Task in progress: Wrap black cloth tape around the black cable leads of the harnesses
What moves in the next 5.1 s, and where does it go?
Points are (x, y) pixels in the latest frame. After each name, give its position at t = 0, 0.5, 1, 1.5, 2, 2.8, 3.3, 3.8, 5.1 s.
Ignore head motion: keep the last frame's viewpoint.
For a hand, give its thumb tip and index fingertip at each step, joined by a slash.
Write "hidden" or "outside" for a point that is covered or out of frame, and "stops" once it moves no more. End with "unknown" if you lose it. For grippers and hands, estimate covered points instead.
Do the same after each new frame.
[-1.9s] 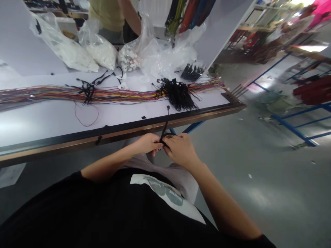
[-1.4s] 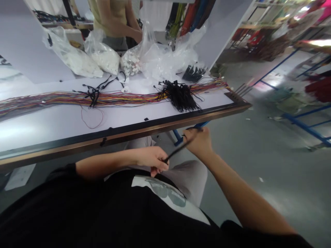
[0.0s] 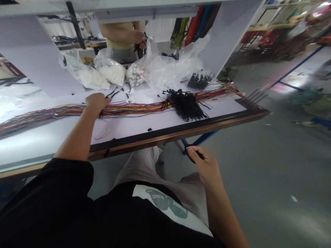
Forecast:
black cloth tape roll: (194, 154) (197, 163) (189, 156) (175, 139) (174, 146) (176, 146) (180, 146) (180, 148) (174, 139)
black cable lead with connector: hidden hidden (148, 90) (159, 146) (163, 142) (168, 142) (172, 139) (173, 142) (175, 146)
left hand: (113, 101)/(108, 105) (164, 104)/(161, 103) (147, 95)/(147, 97) (162, 146)/(162, 146) (163, 141)/(165, 140) (166, 144)/(165, 148) (168, 140)/(173, 139) (171, 141)/(178, 140) (172, 147)/(171, 145)
right hand: (188, 149)/(185, 149) (192, 160)/(189, 161) (185, 152)/(182, 154) (176, 134)/(171, 134) (170, 152)/(178, 133) (174, 147)/(169, 140) (174, 143)/(170, 142) (173, 142)/(169, 145) (177, 143)/(177, 146)

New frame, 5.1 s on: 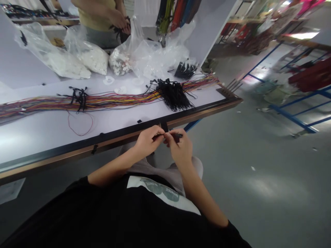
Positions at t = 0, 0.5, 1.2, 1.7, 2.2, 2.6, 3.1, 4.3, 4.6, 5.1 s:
black cloth tape roll: (164, 128) (158, 147) (158, 127) (163, 156) (162, 128) (157, 153) (158, 126) (155, 129) (166, 150) (161, 124)
black cable lead with connector: (165, 135) (172, 136) (170, 136) (177, 137) (175, 138) (180, 136) (179, 138) (184, 142) (188, 135) (191, 144)
left hand: (162, 136)/(162, 134) (163, 161)/(163, 141) (163, 132)/(159, 125) (165, 172)/(166, 143) (164, 136)/(159, 131) (159, 165)/(162, 142) (163, 133)/(158, 133) (161, 135)/(163, 135) (161, 166)/(164, 142) (165, 134)/(161, 130)
right hand: (167, 132)/(167, 135) (171, 131)/(172, 136) (169, 135)/(168, 138) (173, 133)/(174, 138) (166, 136)/(168, 139) (170, 133)/(173, 137) (166, 135)/(166, 137) (164, 137)/(167, 141) (169, 133)/(172, 137) (166, 135)/(168, 140)

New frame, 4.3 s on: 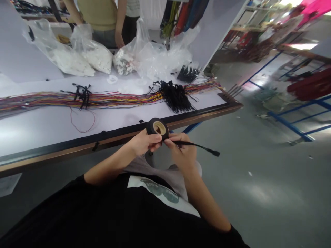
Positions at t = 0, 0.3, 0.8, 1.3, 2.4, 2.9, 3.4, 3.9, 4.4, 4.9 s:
black cloth tape roll: (158, 130) (167, 150) (163, 125) (160, 149) (170, 138) (169, 138) (169, 140) (166, 146) (168, 147) (179, 136)
black cable lead with connector: (185, 143) (190, 137) (192, 145) (195, 137) (177, 122) (167, 119) (163, 123) (165, 130) stops
left hand: (164, 135)/(165, 136) (163, 166)/(165, 142) (167, 135)/(163, 130) (165, 168)/(165, 140) (166, 135)/(161, 137) (164, 131)/(159, 138) (163, 139)/(162, 138) (158, 144)/(153, 149) (161, 148)/(154, 152) (164, 150)/(155, 157)
right hand: (166, 138)/(168, 142) (170, 134)/(173, 138) (168, 136)/(169, 141) (174, 133)/(176, 139) (162, 139)/(164, 134) (166, 139)/(161, 130) (164, 140)/(159, 136) (162, 146)/(160, 147) (164, 147)/(162, 150) (175, 135)/(170, 134)

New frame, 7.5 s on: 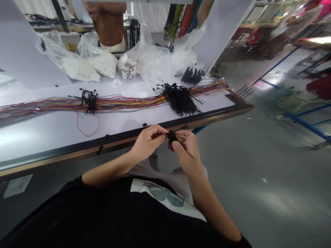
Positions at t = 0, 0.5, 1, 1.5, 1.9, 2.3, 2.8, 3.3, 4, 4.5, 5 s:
black cloth tape roll: hidden (176, 141) (178, 136) (164, 145) (173, 136) (164, 135) (168, 163) (163, 129) (166, 134) (159, 133) (167, 136)
black cable lead with connector: (164, 134) (173, 140) (175, 142) (180, 146) (171, 145) (169, 151) (180, 146) (176, 141) (177, 140) (183, 140) (181, 146)
left hand: (165, 135)/(166, 134) (167, 144)/(170, 142) (172, 143)/(165, 144) (172, 145)/(168, 145) (169, 147)/(167, 146) (174, 140)/(167, 143) (165, 186)/(172, 154) (168, 140)/(160, 132) (167, 144)/(165, 138) (170, 141)/(165, 141) (163, 145)/(163, 145)

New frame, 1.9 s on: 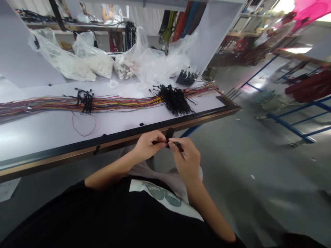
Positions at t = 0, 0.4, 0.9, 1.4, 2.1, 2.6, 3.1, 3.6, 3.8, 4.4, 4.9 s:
black cloth tape roll: (170, 134) (161, 134) (165, 160) (160, 127) (163, 132) (156, 132) (163, 135) (153, 138) (158, 164) (158, 134) (165, 155)
black cable lead with connector: (168, 143) (166, 148) (176, 144) (173, 139) (173, 138) (179, 138) (177, 143) (182, 149) (181, 146) (185, 148) (191, 145)
left hand: (166, 145)/(164, 144) (171, 138)/(164, 141) (162, 181)/(169, 151) (165, 138)/(157, 131) (164, 142)/(161, 136) (167, 139)/(162, 139) (160, 143)/(160, 143) (162, 142)/(162, 143) (155, 183)/(163, 157) (163, 139)/(160, 139) (163, 166)/(163, 149)
right hand: (170, 142)/(169, 141) (167, 144)/(161, 147) (171, 141)/(172, 145) (169, 135)/(169, 138) (168, 134)/(170, 139) (170, 133)/(171, 138) (163, 141)/(165, 143) (168, 143)/(168, 146) (168, 143)/(171, 146) (166, 144)/(169, 146) (170, 142)/(175, 147)

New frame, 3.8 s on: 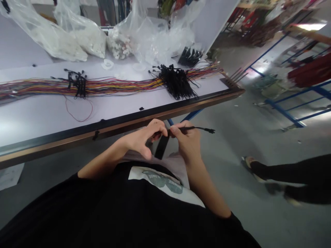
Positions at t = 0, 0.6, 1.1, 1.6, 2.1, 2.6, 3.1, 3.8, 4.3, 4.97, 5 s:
black cloth tape roll: (162, 146) (161, 118) (168, 138) (168, 118) (162, 139) (166, 136) (162, 120) (163, 120) (161, 122) (169, 140) (169, 141)
black cable lead with connector: (185, 128) (189, 130) (195, 127) (194, 129) (200, 131) (195, 135) (195, 137) (201, 138) (195, 133) (194, 128) (194, 128)
left hand: (160, 163)/(166, 139) (166, 122)/(162, 122) (167, 148)/(166, 132) (167, 128)/(163, 122) (170, 159)/(169, 129) (169, 136)/(165, 134) (161, 131)/(161, 133) (166, 131)/(165, 130) (164, 127)/(162, 132) (168, 134)/(166, 134) (168, 133)/(166, 134)
right hand: (171, 126)/(173, 130) (169, 127)/(172, 129) (173, 125)/(178, 130) (171, 125)/(174, 128) (177, 124)/(179, 131) (174, 130)/(176, 134) (167, 130)/(167, 132) (172, 129)/(174, 133) (168, 132)/(173, 138) (170, 128)/(172, 132) (170, 128)/(173, 132)

